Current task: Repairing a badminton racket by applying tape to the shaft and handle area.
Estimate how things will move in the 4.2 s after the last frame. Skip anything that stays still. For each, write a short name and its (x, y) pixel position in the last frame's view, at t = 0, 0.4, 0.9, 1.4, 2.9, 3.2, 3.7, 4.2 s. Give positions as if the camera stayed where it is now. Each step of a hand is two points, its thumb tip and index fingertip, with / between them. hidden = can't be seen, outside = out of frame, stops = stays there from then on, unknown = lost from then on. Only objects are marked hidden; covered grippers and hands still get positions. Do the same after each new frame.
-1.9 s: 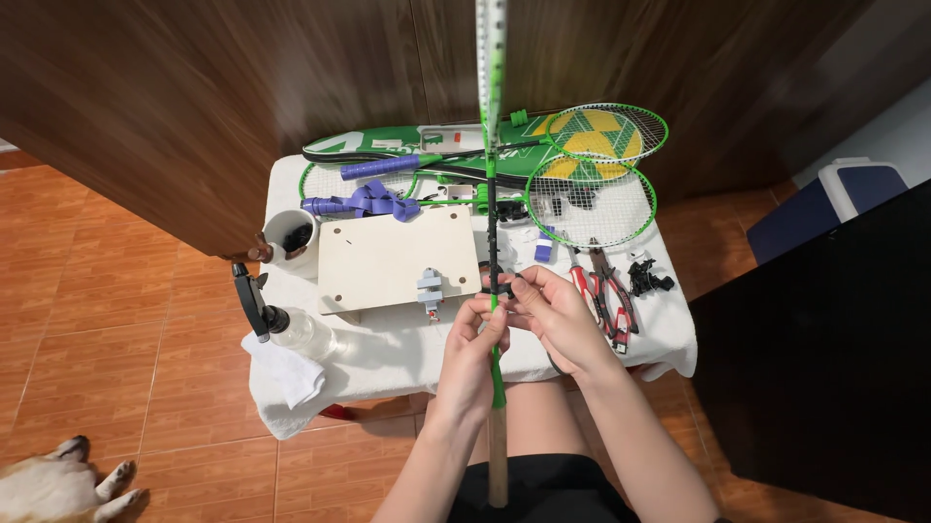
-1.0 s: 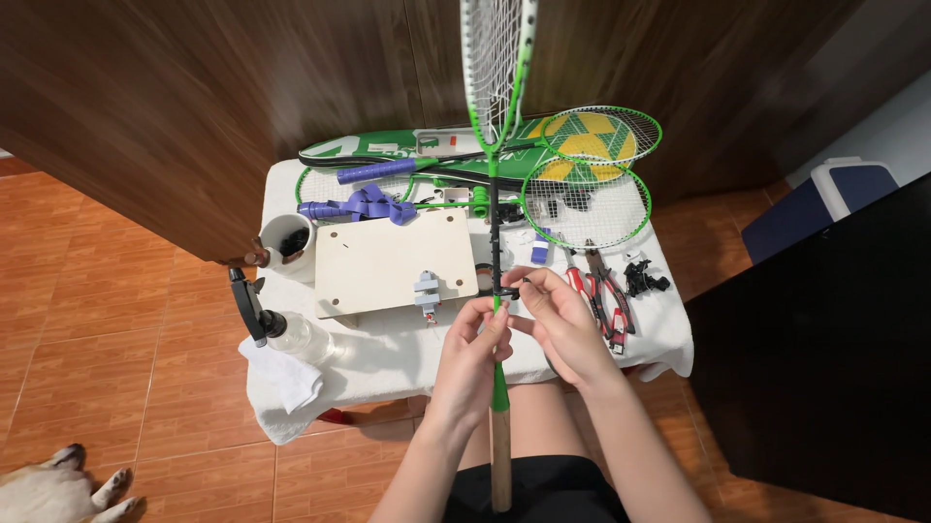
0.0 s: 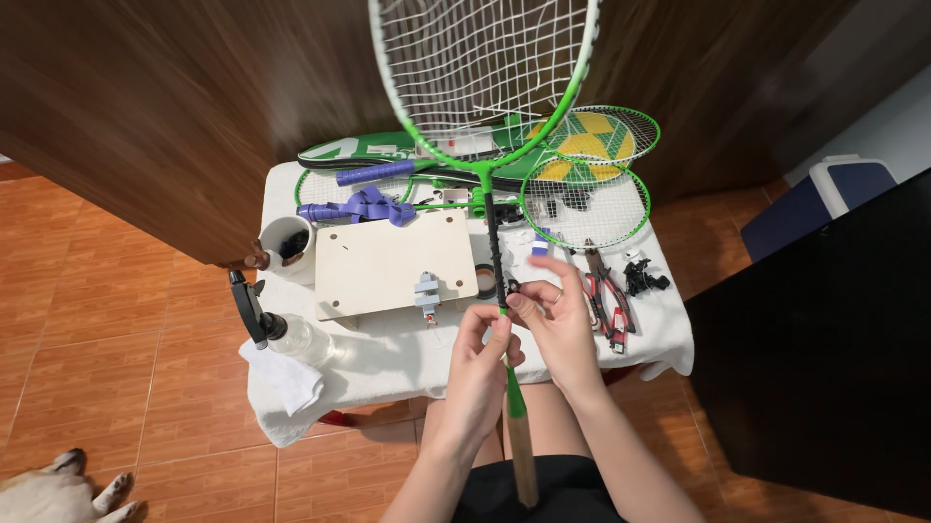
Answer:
green and white badminton racket with bare wooden handle: (493, 240) (511, 246) (514, 246) (518, 256) (497, 261) stops
strip of black tape: (512, 288) (511, 307) (517, 303) (520, 313) (522, 313) (516, 317) stops
left hand: (503, 319)/(507, 319) (505, 323)/(514, 322) (511, 323)/(512, 326) (511, 328)/(541, 348) (499, 331)/(516, 337) (504, 334)/(521, 340) (501, 338)/(514, 338) (500, 334)/(515, 333)
right hand: (512, 298)/(521, 270) (516, 308)/(513, 303) (520, 303)/(524, 303) (526, 313)/(530, 313) (538, 302)/(535, 293) (526, 321)/(517, 309) (516, 317)/(509, 313) (519, 318)/(516, 317)

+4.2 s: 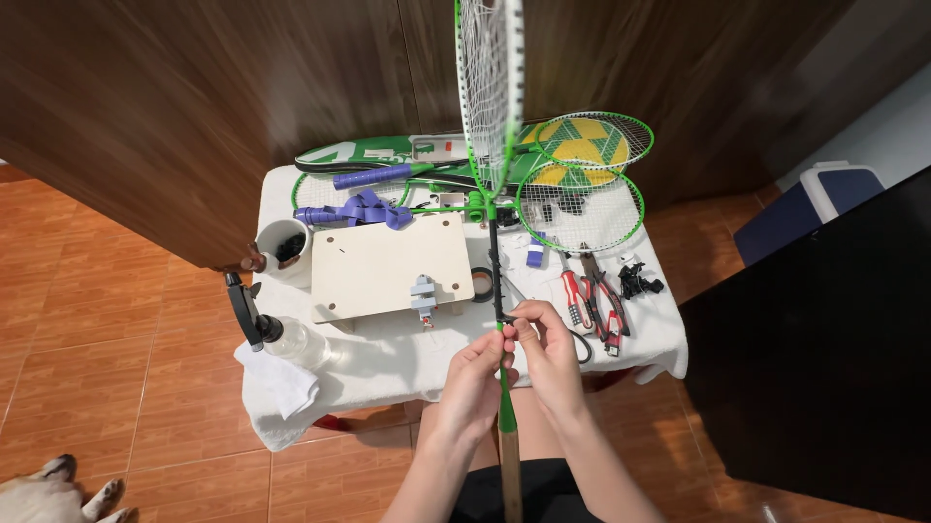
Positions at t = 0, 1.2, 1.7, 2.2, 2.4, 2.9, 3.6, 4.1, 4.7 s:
green and white badminton racket with bare wooden handle: (495, 264) (483, 211) (482, 207) (485, 205) (473, 207) (473, 211) (460, 213) (474, 211) (483, 214)
strip of black tape: (509, 320) (496, 272) (503, 269) (499, 273) (489, 271) (489, 279) (483, 285) (489, 287) (487, 302)
left hand: (498, 336)/(513, 335) (504, 289)/(500, 284) (501, 275)/(491, 274) (492, 271)/(496, 278) (476, 270)/(485, 278) (486, 289)/(490, 285) (477, 274)/(483, 273) (479, 275)/(482, 265) (461, 271)/(464, 268)
right hand: (517, 320)/(514, 319) (526, 362)/(502, 356) (531, 362)/(513, 350) (538, 375)/(516, 393) (532, 371)/(512, 395) (533, 364)/(510, 382) (521, 363)/(503, 368) (526, 364)/(504, 371) (527, 376)/(509, 386)

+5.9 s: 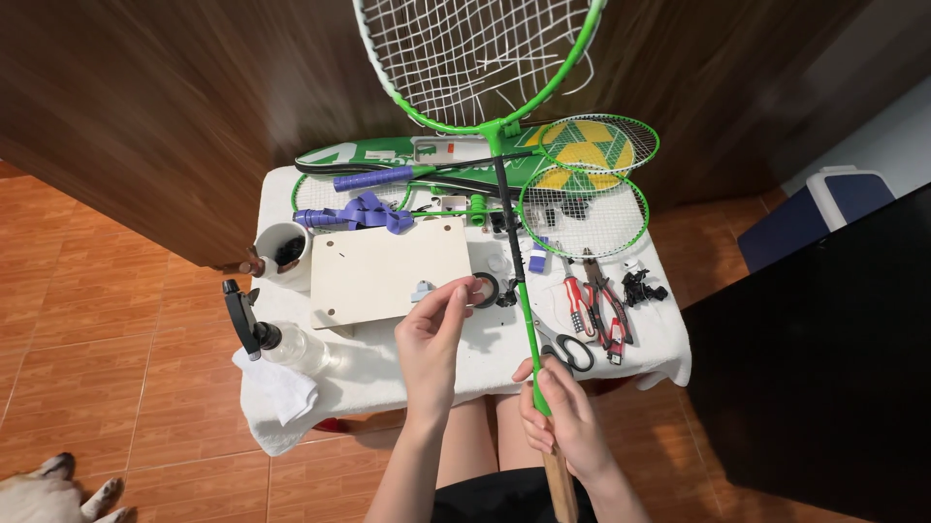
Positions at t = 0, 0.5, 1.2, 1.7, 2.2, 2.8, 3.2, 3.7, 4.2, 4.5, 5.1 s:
green and white badminton racket with bare wooden handle: (509, 216) (475, 224) (468, 228) (466, 229) (474, 229) (472, 222) (489, 218) (478, 227) (548, 214) (533, 214) (563, 212)
strip of black tape: (506, 295) (495, 287) (491, 296) (494, 299) (497, 302) (493, 305) (503, 306) (499, 308) (559, 288) (550, 295) (572, 295)
left hand: (461, 292)/(471, 279) (492, 293)/(488, 269) (483, 292)/(485, 274) (486, 292)/(485, 283) (490, 292)/(484, 284) (482, 292)/(476, 285) (483, 294)/(479, 264) (487, 288)/(485, 282) (480, 291)/(487, 279) (472, 290)/(494, 280) (467, 300)/(475, 302)
right hand: (543, 374)/(519, 384) (526, 373)/(523, 352) (519, 380)/(518, 354) (527, 375)/(530, 346) (519, 382)/(513, 360) (520, 393)/(495, 378) (528, 389)/(500, 375) (519, 385)/(500, 364) (564, 364)/(525, 359) (559, 370)/(521, 364) (578, 367)/(539, 359)

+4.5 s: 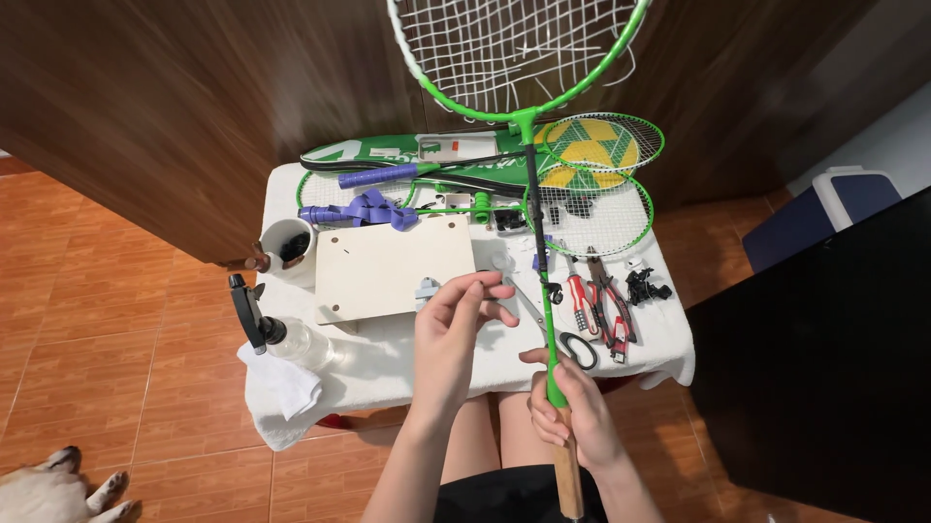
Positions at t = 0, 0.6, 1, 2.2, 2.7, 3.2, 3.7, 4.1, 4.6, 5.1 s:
green and white badminton racket with bare wooden handle: (537, 211) (567, 208) (580, 207) (504, 203) (512, 220) (529, 218) (526, 218) (537, 228) stops
strip of black tape: (554, 292) (576, 292) (589, 290) (509, 293) (510, 292) (524, 301) (500, 285) (491, 277) (499, 276) (502, 278)
left hand: (476, 285)/(498, 276) (471, 296)/(478, 298) (499, 314)/(497, 326) (509, 341)/(512, 334) (501, 344)/(505, 353) (495, 345)/(491, 353) (482, 325)/(488, 317) stops
right hand: (562, 366)/(524, 360) (581, 363)/(542, 355) (592, 362)/(553, 353) (524, 306)/(524, 263) (515, 306)/(517, 294) (549, 275)/(544, 260) (511, 278)/(498, 272) (502, 271)/(504, 270) (512, 305)/(499, 265) (508, 293)/(510, 265)

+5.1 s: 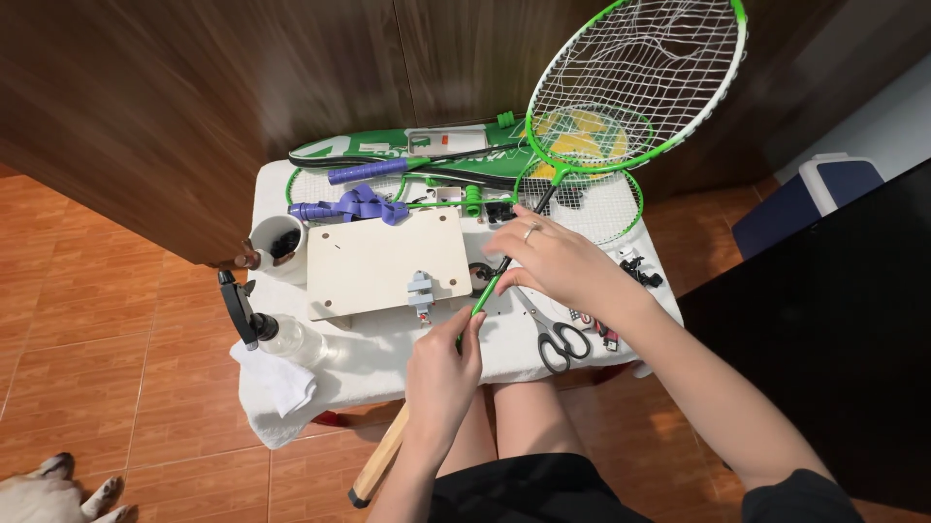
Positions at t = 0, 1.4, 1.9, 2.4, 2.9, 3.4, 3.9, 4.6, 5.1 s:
green and white badminton racket with bare wooden handle: (534, 218) (527, 224) (519, 230) (522, 231) (526, 229) (524, 223) (518, 242) (486, 240) (494, 240)
strip of black tape: (493, 267) (497, 265) (487, 272) (495, 275) (504, 277) (513, 280) (521, 306) (506, 307) (499, 298)
left hand: (478, 316)/(476, 308) (466, 317)/(461, 305) (462, 321)/(456, 312) (458, 318)/(448, 305) (465, 319)/(459, 308) (506, 340)/(531, 346) (497, 360)/(515, 387) (489, 342)/(510, 371) (484, 325)/(505, 352)
right hand: (499, 282)/(501, 254) (493, 296)/(482, 246) (490, 276)/(490, 268) (501, 259)/(493, 260) (491, 255)/(486, 256) (524, 300)/(503, 261) (527, 293)/(518, 296) (531, 311)/(522, 309) (500, 313)/(507, 307)

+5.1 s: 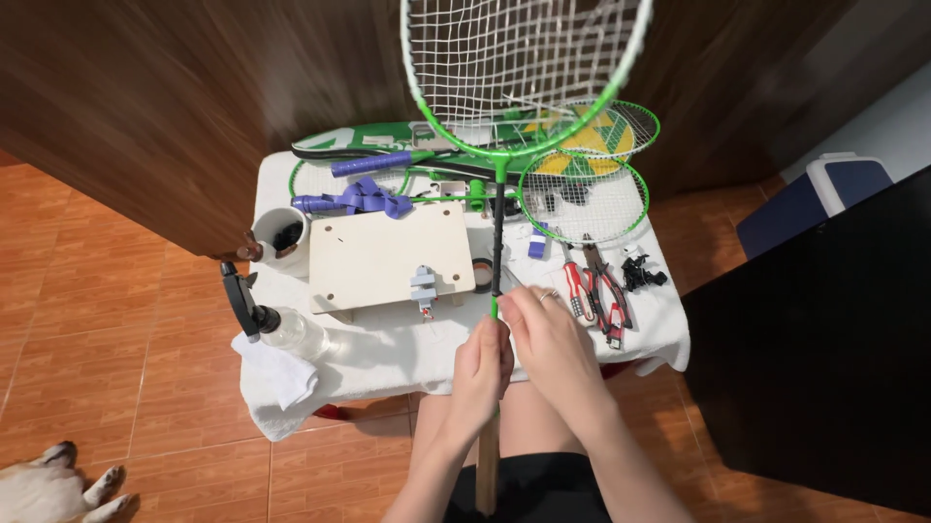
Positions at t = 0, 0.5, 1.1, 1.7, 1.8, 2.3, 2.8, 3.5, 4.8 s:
green and white badminton racket with bare wooden handle: (498, 235) (424, 218) (435, 242) (457, 216) (461, 211) (467, 210) (469, 213) (458, 218) (470, 211)
strip of black tape: (502, 295) (577, 280) (631, 268) hidden hidden hidden hidden hidden hidden
left hand: (487, 322)/(508, 348) (433, 292)/(449, 318) (438, 324)/(455, 354) (460, 301)/(473, 343) (463, 310)/(477, 345) (486, 283)/(485, 239) (478, 284)/(494, 255) (481, 284)/(492, 257) (478, 282)/(502, 264)
right hand: (503, 310)/(510, 303) (556, 314)/(542, 308) (630, 272)/(641, 260) (521, 374)/(505, 377) (512, 412)/(471, 411) (529, 380)/(490, 397) (537, 400)/(499, 415) (531, 397)/(511, 386) (541, 401)/(514, 389)

